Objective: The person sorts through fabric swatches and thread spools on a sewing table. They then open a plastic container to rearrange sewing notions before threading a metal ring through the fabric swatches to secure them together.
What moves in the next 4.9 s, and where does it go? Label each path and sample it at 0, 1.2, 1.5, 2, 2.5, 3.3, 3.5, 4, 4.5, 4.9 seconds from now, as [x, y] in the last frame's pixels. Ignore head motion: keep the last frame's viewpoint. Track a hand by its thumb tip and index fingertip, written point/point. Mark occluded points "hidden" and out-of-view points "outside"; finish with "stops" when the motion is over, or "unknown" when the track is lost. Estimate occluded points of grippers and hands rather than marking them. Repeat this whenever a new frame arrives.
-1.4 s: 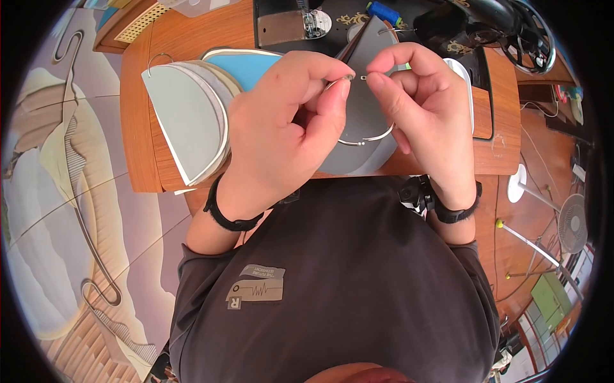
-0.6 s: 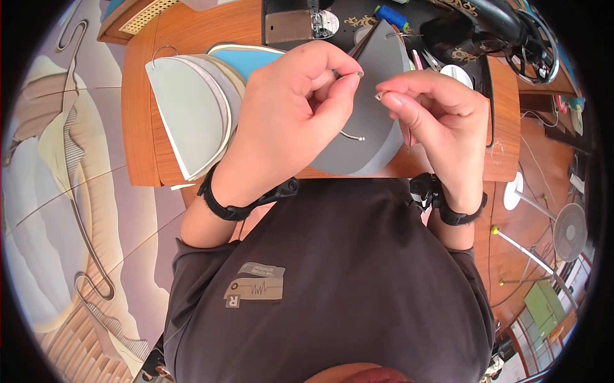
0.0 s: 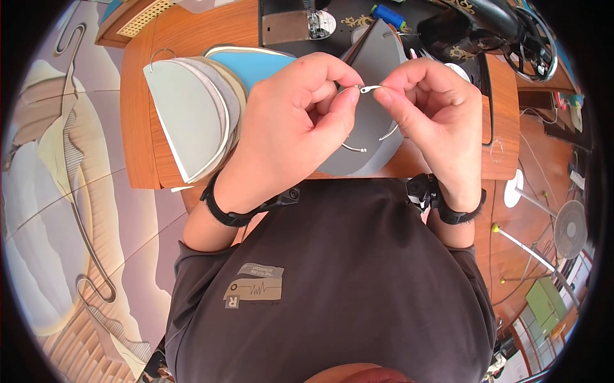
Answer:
silver metal binder ring half: [345, 146] [335, 119] [337, 113] [338, 120] [342, 129] [347, 134] [349, 140] [347, 139] [337, 147] [350, 157]
silver metal binder ring half: [395, 128] [381, 81] [388, 73] [382, 75] [393, 77] [395, 83] [400, 79] [389, 84] [389, 87] [384, 92]
left hand: [343, 96]/[353, 88] [334, 76]/[333, 63] [331, 68]/[322, 59] [336, 75]/[328, 68] [338, 84]/[327, 66] [329, 94]/[326, 75] [343, 98]/[336, 81] [349, 93]/[352, 81] [337, 100]/[348, 92] [339, 103]/[352, 97]
right hand: [375, 94]/[385, 92] [376, 94]/[367, 102] [385, 81]/[372, 99] [374, 81]/[369, 101] [387, 85]/[380, 106] [383, 91]/[379, 111] [387, 88]/[385, 112] [382, 91]/[380, 116] [381, 96]/[379, 118] [374, 101]/[375, 116]

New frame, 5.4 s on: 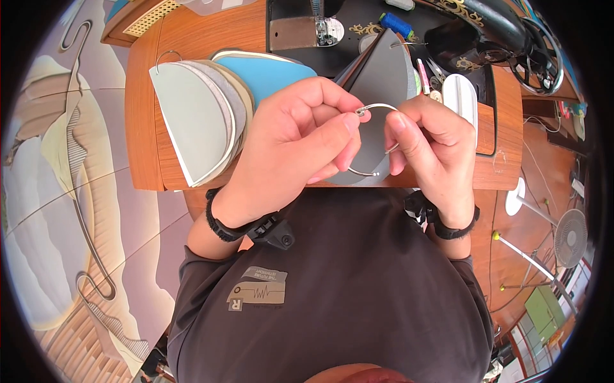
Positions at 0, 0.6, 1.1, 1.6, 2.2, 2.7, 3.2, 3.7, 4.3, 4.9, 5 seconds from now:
silver metal binder ring half: [352, 170] [354, 169] [352, 169] [354, 163] [356, 166] [359, 166] [358, 165] [349, 177] [342, 175] [343, 176] [340, 181]
silver metal binder ring half: [395, 109] [398, 112] [396, 114] [396, 111] [407, 119] [408, 119] [387, 106] [399, 122] [409, 106] [392, 121] [387, 122]
left hand: [352, 115]/[363, 115] [355, 115]/[365, 115] [355, 116]/[365, 113] [358, 115]/[363, 113] [360, 120]/[360, 120] [359, 122]/[360, 119] [359, 118]/[367, 114] [356, 138]/[361, 135] stops
right hand: [384, 118]/[388, 134] [388, 121]/[391, 135] [386, 122]/[389, 136] [384, 121]/[381, 109] [380, 117]/[374, 106] [382, 115]/[374, 104] [387, 113]/[379, 105] [380, 125]/[375, 119] [392, 113]/[390, 106] [387, 127]/[384, 118] [387, 128]/[385, 119]

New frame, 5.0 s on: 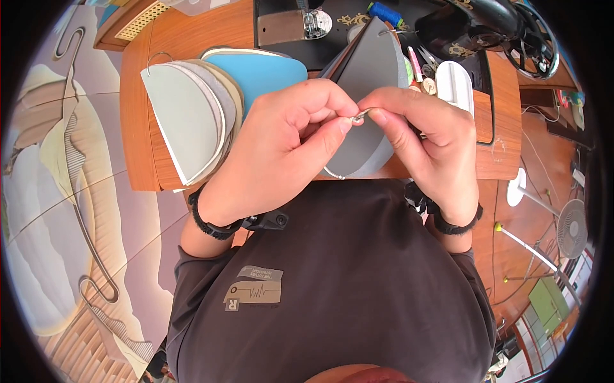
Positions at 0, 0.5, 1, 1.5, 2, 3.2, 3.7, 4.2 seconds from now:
silver metal binder ring half: [328, 171] [325, 179] [333, 193] [340, 139] [372, 151] [354, 190] [356, 186] [362, 169]
silver metal binder ring half: [374, 108] [380, 112] [382, 120] [384, 129] [396, 141] [424, 139] [426, 137] [403, 115]
left hand: [344, 126]/[349, 124] [352, 130]/[362, 129] [349, 143]/[356, 135] [343, 143]/[354, 129] [342, 150]/[363, 142] [363, 148]/[374, 134] [361, 147]/[368, 135] [357, 131]/[369, 115]
right hand: [374, 114]/[371, 105] [382, 116]/[370, 111] [382, 119]/[369, 113] [385, 131]/[375, 122] [395, 143]/[383, 132] [401, 151]/[396, 131] [400, 147]/[396, 129] [401, 117]/[382, 105]

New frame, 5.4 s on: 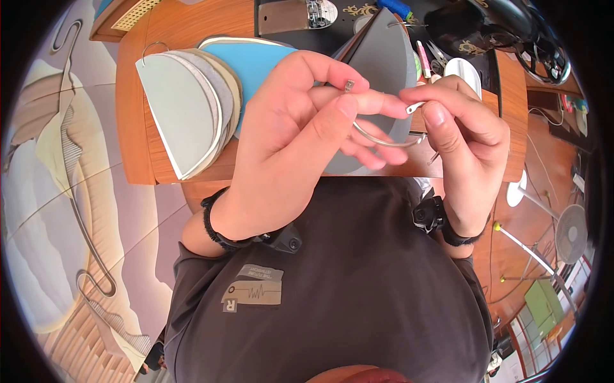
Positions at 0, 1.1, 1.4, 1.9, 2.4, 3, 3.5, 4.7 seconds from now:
silver metal binder ring half: [361, 130] [376, 141] [374, 140] [389, 155] [372, 158] [385, 117] [401, 134] [404, 153]
silver metal binder ring half: [422, 103] [393, 96] [392, 97] [389, 98] [421, 110] [399, 120] [419, 135] [423, 154]
left hand: [343, 92]/[363, 73] [367, 109]/[375, 101] [365, 105]/[373, 97] [363, 105]/[371, 103] [367, 117]/[373, 103] [362, 121]/[386, 110] [376, 131]/[403, 120] [376, 148]/[406, 136]
right hand: [428, 108]/[407, 91] [394, 103]/[388, 85] [394, 105]/[389, 89] [390, 107]/[385, 88] [398, 115]/[395, 91] [403, 117]/[408, 108] [406, 131]/[420, 120] [425, 162]/[425, 139]

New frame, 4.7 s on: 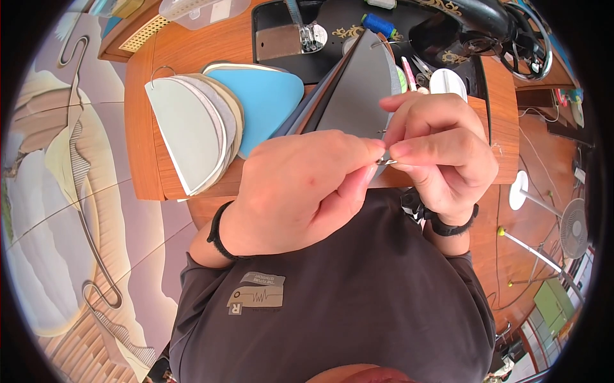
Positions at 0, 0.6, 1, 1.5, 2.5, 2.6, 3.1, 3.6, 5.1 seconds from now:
silver metal binder ring half: [377, 162] [372, 161] [356, 152] [323, 142] [330, 128] [323, 124] [312, 116] [339, 98] [354, 139]
silver metal binder ring half: [391, 161] [390, 159] [394, 116] [402, 91] [396, 99] [399, 95] [399, 149] [367, 103] [362, 115]
left hand: [354, 160]/[376, 147] [356, 159]/[374, 148] [344, 133]/[353, 115] [314, 99]/[330, 95] [321, 91]/[331, 81] [311, 86]/[322, 76] [294, 83]/[312, 70] [337, 110]/[341, 89] [342, 127]/[344, 114]
right hand: [394, 168]/[393, 148] [386, 159]/[390, 140] [389, 142]/[398, 124] [400, 120]/[399, 113] [386, 137]/[385, 124] [390, 133]/[390, 122] [392, 130]/[395, 114] [360, 112]/[365, 102] [358, 125]/[368, 114]

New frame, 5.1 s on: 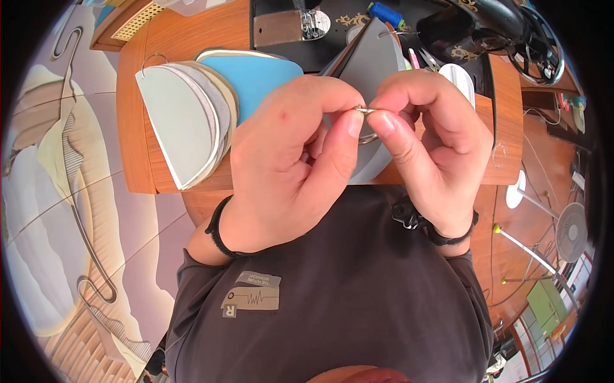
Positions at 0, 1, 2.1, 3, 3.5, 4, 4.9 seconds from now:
silver metal binder ring half: [362, 137] [357, 161] [343, 177] [327, 137] [330, 123] [318, 142] [317, 141]
silver metal binder ring half: [372, 110] [366, 113] [360, 128] [355, 129] [363, 118] [369, 126] [376, 123]
left hand: [349, 122]/[352, 108] [350, 131]/[356, 120] [329, 140]/[341, 133] [325, 141]/[334, 145] [328, 129]/[340, 133] [325, 145]/[334, 148] [333, 147]/[335, 153]
right hand: [367, 121]/[379, 109] [366, 124]/[376, 110] [355, 140]/[369, 126] [357, 137]/[372, 129] [358, 131]/[373, 122] [358, 139]/[373, 130] [363, 141]/[368, 138]

